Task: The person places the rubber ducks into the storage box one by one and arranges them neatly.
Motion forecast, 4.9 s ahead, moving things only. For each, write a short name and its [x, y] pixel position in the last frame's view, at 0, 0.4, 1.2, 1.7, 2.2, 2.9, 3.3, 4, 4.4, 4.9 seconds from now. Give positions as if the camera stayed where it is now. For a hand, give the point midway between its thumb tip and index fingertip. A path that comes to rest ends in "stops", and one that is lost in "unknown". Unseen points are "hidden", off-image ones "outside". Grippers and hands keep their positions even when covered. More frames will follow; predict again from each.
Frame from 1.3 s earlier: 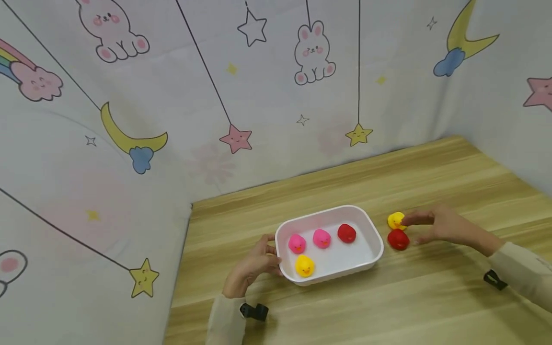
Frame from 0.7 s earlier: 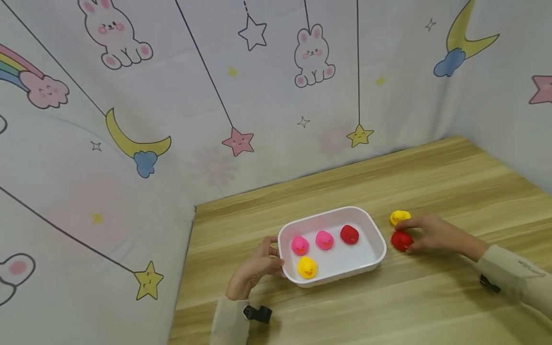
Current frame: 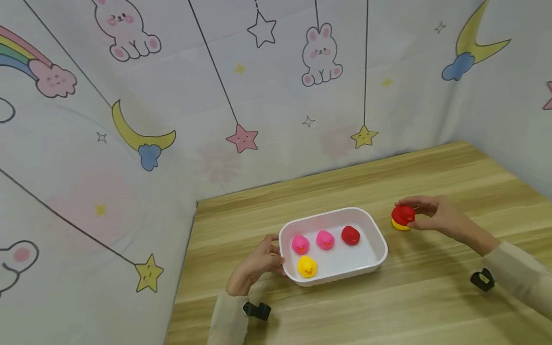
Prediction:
red rubber duck: [403, 215] [392, 207] [350, 206] [326, 226] [326, 241] [333, 256] stops
right hand: [395, 214] [384, 205] [341, 205] [318, 226] [321, 243] [329, 257] [328, 257] [339, 231] [366, 212] [392, 201]

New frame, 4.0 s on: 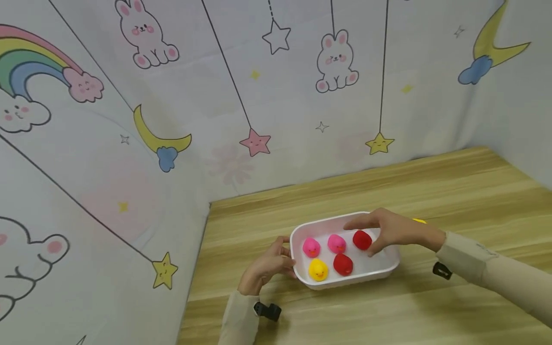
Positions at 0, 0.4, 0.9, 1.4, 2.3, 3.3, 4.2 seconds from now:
yellow rubber duck: [418, 222] [418, 222] [418, 222] [415, 229] [392, 214] [361, 243] [363, 258]
right hand: [349, 240] [378, 222] [406, 212] [404, 222] [381, 211] [356, 246] [359, 263]

